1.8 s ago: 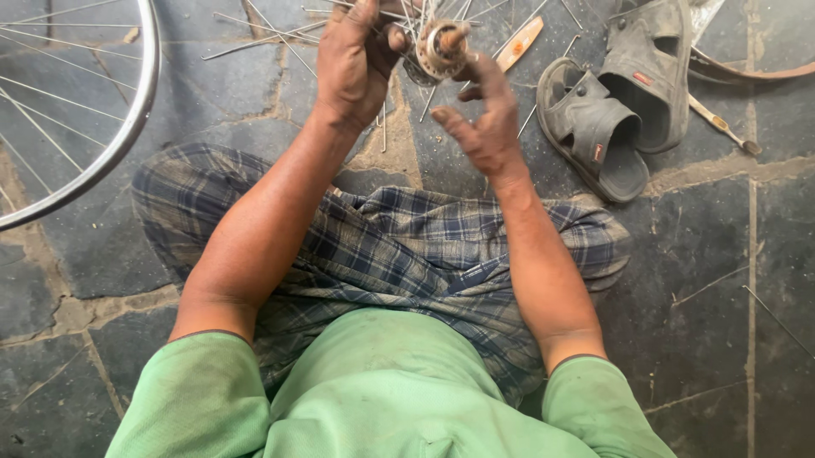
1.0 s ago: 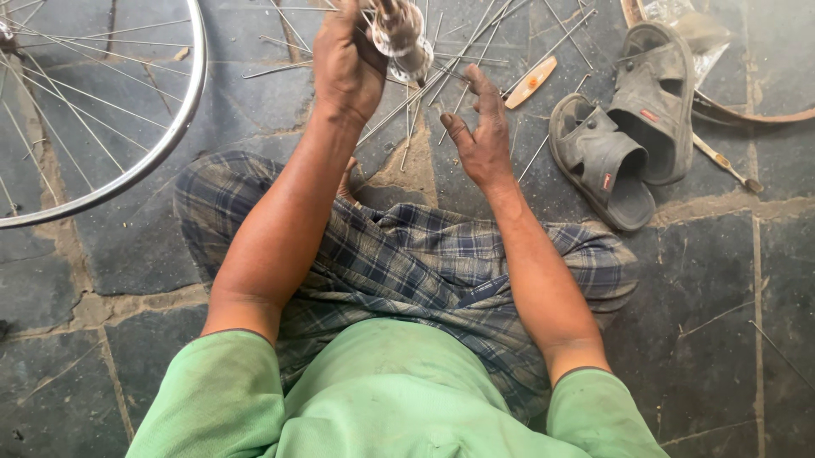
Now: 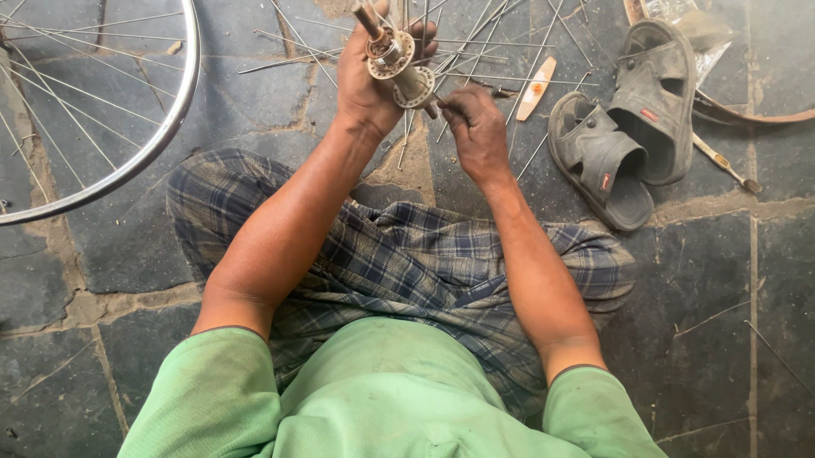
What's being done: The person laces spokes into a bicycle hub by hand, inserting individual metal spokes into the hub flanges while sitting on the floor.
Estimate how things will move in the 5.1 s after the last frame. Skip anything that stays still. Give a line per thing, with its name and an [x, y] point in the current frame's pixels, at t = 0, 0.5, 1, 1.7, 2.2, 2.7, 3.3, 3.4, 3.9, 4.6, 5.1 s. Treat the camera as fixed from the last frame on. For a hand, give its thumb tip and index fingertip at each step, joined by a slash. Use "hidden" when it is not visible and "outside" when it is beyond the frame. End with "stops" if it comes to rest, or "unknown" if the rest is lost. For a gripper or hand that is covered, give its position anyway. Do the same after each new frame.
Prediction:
metal bicycle hub with spokes: [401, 70] [427, 80] [454, 105] [448, 100] [441, 121] [458, 149] [442, 118] [447, 113] [459, 118] [425, 104] [431, 116]
left hand: [367, 9]/[404, 14] [403, 27]/[432, 28] [438, 51]/outside [409, 75]/[438, 8] [442, 128]/[419, 44] [455, 180]/[455, 83] [457, 152]/[420, 54] [467, 143]/[419, 51] [483, 140]/[421, 52] [410, 98]/[441, 41] [398, 83]/[462, 80]
right hand: [448, 104]/[447, 102] [448, 109]/[447, 100] [456, 119]/[460, 114] [453, 123]/[454, 116] [461, 155]/[469, 132] [477, 145]/[481, 139] [627, 126]/[707, 90] [471, 139]/[502, 112] [480, 117]/[495, 119] [645, 59]/[713, 15] [441, 85]/[459, 29]

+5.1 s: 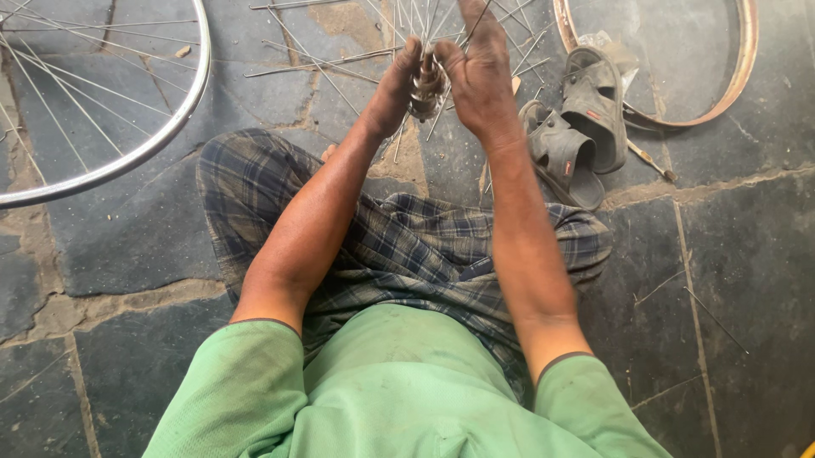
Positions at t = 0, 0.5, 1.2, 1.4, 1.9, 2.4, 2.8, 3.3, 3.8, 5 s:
metal bicycle hub with spokes: [427, 84] [417, 61] [419, 82] [406, 66] [416, 70] [426, 86] [428, 90] [429, 98] [421, 78] [379, 71]
left hand: [407, 44]/[447, 60] [387, 31]/[424, 29] [403, 35]/[434, 33] [377, 24]/[418, 19] [391, 22]/[442, 28] [411, 34]/[455, 46] [410, 35]/[453, 44] [414, 40]/[457, 46] [401, 45]/[434, 23] [346, 12]/[414, 19]
right hand: [447, 39]/outside [414, 120]/[427, 99] [442, 89]/[442, 80] [451, 81]/[455, 78] [464, 99]/[469, 86] [466, 92]/[464, 94] [449, 102]/[448, 92] [443, 98]/[456, 79] [450, 115]/[451, 115] [417, 174]/[405, 151]

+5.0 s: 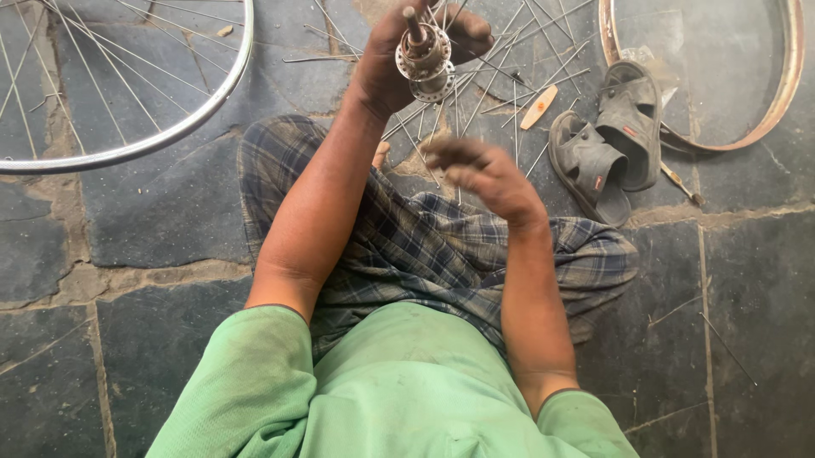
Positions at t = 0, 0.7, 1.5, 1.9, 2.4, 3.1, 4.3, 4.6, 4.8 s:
metal bicycle hub with spokes: [427, 66] [448, 83] [465, 83] [490, 100] [492, 104] [490, 121] [467, 106] [461, 95] [450, 84]
thin metal spoke: hidden hidden hidden hidden hidden hidden [635, 143] [588, 168] [578, 170]
left hand: [403, 2]/[469, 16] [448, 30]/[483, 16] [448, 34]/[465, 18] [480, 62]/[479, 30] [486, 73]/[467, 27] [483, 82]/[470, 47] [455, 63]/[455, 52] [445, 51]/[447, 44] [431, 39]/[434, 38]
right hand: [447, 174]/[437, 149] [489, 101]/[497, 101] [470, 119]/[477, 113] [484, 124]/[511, 95] [509, 113]/[514, 107] [498, 136]/[486, 128] [686, 160]/[685, 151] [549, 129]/[542, 122] [532, 142]/[526, 132]

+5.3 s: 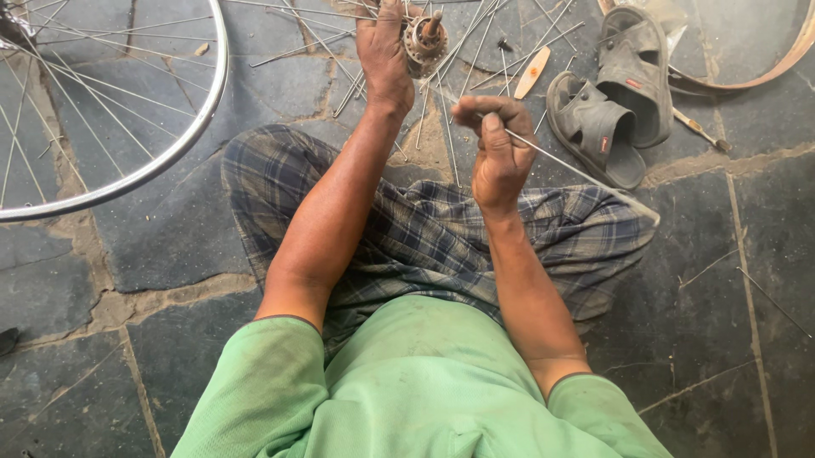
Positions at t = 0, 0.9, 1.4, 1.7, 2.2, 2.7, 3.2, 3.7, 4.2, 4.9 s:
metal bicycle hub with spokes: [424, 46] [430, 45] [432, 51] [435, 51] [428, 49] [423, 53] [451, 69] [463, 71] [459, 68] [459, 65]
thin metal spoke: [548, 154] [517, 169] [587, 151] [514, 148] [554, 142] [576, 155] [480, 149] [577, 147] [539, 135] hidden
left hand: [389, 3]/outside outside [400, 1]/outside [403, 3]/outside outside/[405, 4] outside [424, 20]/[437, 12] [439, 25]/[449, 12] [430, 22]/[444, 10] [417, 14]/[442, 0]
right hand: [493, 112]/[481, 100] [480, 115]/[464, 105] [507, 102]/[484, 100] [477, 99]/[456, 93] [500, 96]/[487, 85] [534, 89]/[523, 75] [454, 84]/[467, 70] [518, 94]/[516, 97] [520, 101]/[547, 79] [496, 97]/[515, 79]

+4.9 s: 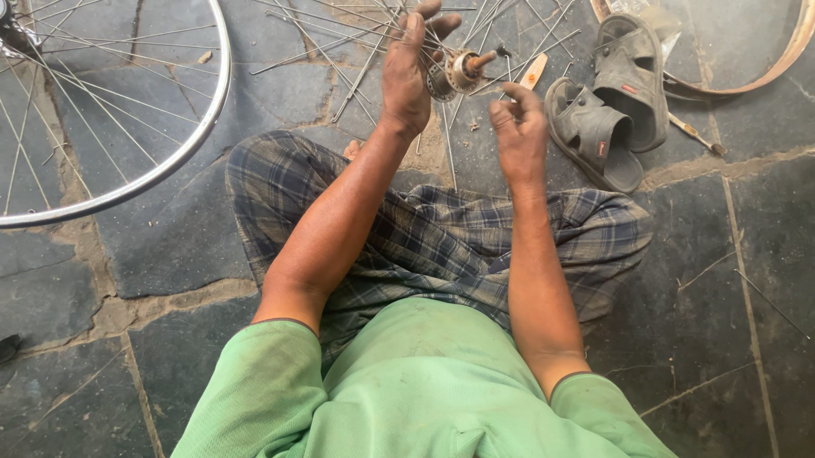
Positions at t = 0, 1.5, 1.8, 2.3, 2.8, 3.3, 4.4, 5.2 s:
metal bicycle hub with spokes: [455, 73] [530, 90] [523, 83] [496, 81] [488, 78] [502, 75] [515, 76] [479, 87]
left hand: [412, 25]/[437, 11] [377, 4]/outside [438, 31]/[442, 39] [480, 63]/[472, 58] [464, 48]/[464, 49] [475, 91]/[462, 72] [462, 49]/[429, 21] [448, 58]/outside
right hand: [492, 102]/[510, 85] [552, 26]/[554, 32] [538, 11]/[551, 25] [491, 21]/[505, 24] [473, 27]/[482, 30] [500, 17]/[509, 40] [518, 22]/[510, 23] [444, 72]/outside

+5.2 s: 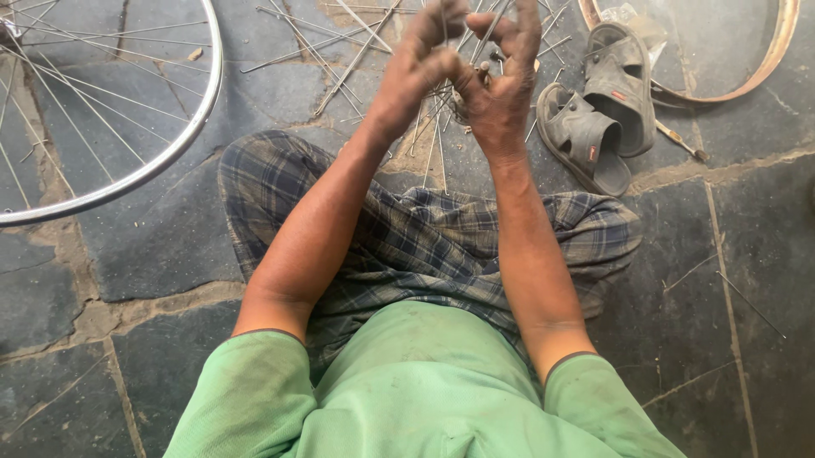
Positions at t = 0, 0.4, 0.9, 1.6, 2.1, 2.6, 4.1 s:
metal bicycle hub with spokes: [474, 92] [471, 95] [473, 85] [459, 51] [461, 56] [453, 58] [458, 46]
left hand: [446, 61]/outside [445, 75]/[471, 18] [491, 132]/outside [471, 75]/[456, 3] [470, 70]/[462, 23] [465, 71]/[453, 30] [470, 63]/[462, 15]
right hand: [440, 76]/outside [446, 78]/[498, 7] [458, 68]/[495, 1] [515, 37]/[504, 26] [499, 59]/[500, 42] [484, 55]/[482, 56] unknown

